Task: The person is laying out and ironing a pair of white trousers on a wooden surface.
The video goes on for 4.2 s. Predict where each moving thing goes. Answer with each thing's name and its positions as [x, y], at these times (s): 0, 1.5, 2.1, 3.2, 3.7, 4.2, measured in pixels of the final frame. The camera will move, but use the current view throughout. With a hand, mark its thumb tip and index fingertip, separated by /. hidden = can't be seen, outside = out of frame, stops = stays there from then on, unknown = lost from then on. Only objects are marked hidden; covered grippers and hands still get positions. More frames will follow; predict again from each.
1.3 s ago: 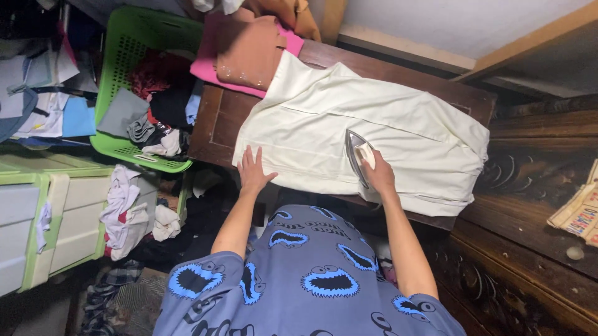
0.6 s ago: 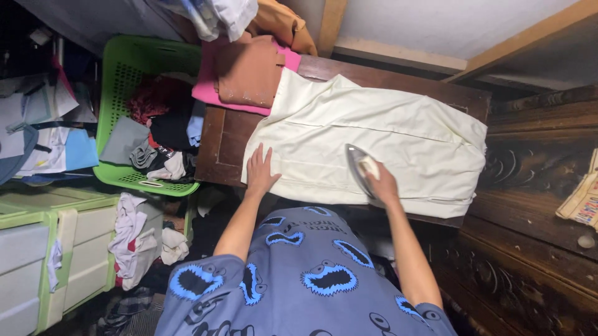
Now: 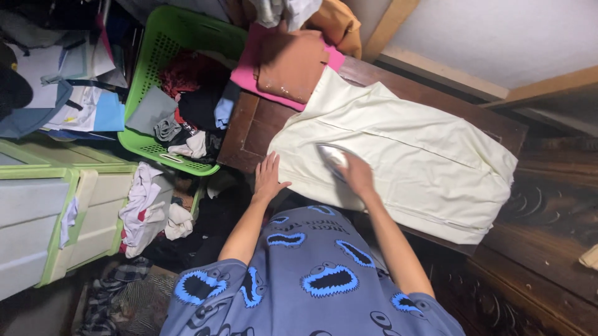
clothes iron with white handle: [335, 161] [382, 172] [447, 208] [489, 216] [462, 209] [455, 195]
left hand: [289, 183]/[277, 154] [332, 187]/[333, 154] [326, 191]/[333, 158] [381, 217]/[390, 187] [382, 217]/[390, 186] [328, 187]/[313, 168]
right hand: [337, 166]/[344, 153] [382, 174]/[396, 169] [451, 209]/[461, 208] [491, 216]/[505, 212] [462, 209]/[474, 203] [460, 196]/[467, 190]

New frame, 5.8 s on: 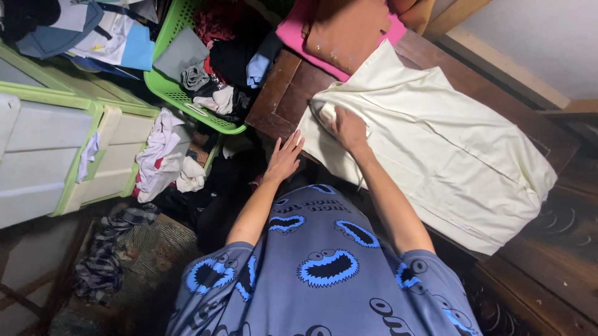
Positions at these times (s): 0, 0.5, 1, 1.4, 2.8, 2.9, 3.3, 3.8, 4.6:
clothes iron with white handle: [330, 119] [379, 155] [355, 153] [424, 203] [442, 218] [444, 217] [478, 241] [439, 214] [453, 228]
white trousers: [422, 147] [422, 147] [422, 147] [422, 147] [422, 147] [422, 147] [422, 147] [416, 162] [423, 160]
left hand: [298, 163]/[303, 138] [307, 150]/[306, 131] [310, 151]/[311, 125] [309, 154]/[311, 127] [371, 200]/[375, 167] [371, 201]/[375, 167] [372, 200]/[375, 166] [361, 193]/[363, 158] [391, 210]/[400, 177]
right hand: [330, 121]/[336, 110] [371, 155]/[384, 147] [350, 159]/[366, 153] [427, 204]/[441, 205] [437, 220]/[451, 215] [439, 219]/[454, 213] [481, 242]/[494, 241] [434, 216]/[448, 213] [449, 231]/[461, 228]

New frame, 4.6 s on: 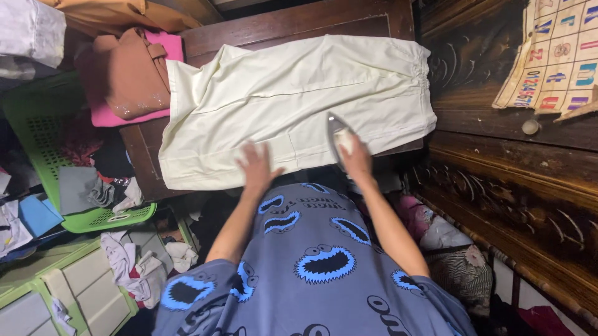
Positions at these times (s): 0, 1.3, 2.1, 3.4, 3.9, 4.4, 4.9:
clothes iron with white handle: [343, 140] [387, 134] [341, 121] [308, 134] [215, 149] [178, 145] [220, 146]
left hand: [285, 169]/[264, 141] [302, 167]/[284, 139] [269, 146]/[242, 113] [221, 178]/[192, 154] [199, 186]/[170, 168] [191, 191]/[164, 175] [186, 186]/[168, 173]
right hand: [340, 145]/[351, 133] [388, 136]/[401, 124] [340, 124]/[351, 111] [309, 139]/[312, 123] [215, 155]/[212, 142] [175, 149]/[173, 134] [215, 151]/[223, 135]

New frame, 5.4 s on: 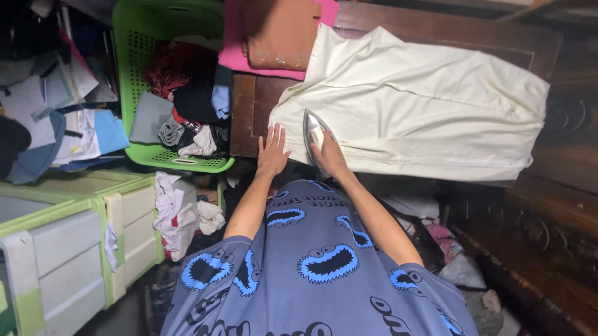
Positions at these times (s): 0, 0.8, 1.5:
clothes iron with white handle: [319, 140] [426, 159] [460, 163]
left hand: [291, 152]/[283, 128] [296, 153]/[285, 129] [365, 172]/[363, 142]
right hand: [311, 144]/[322, 132] [428, 160]/[439, 154] [462, 165]/[473, 159]

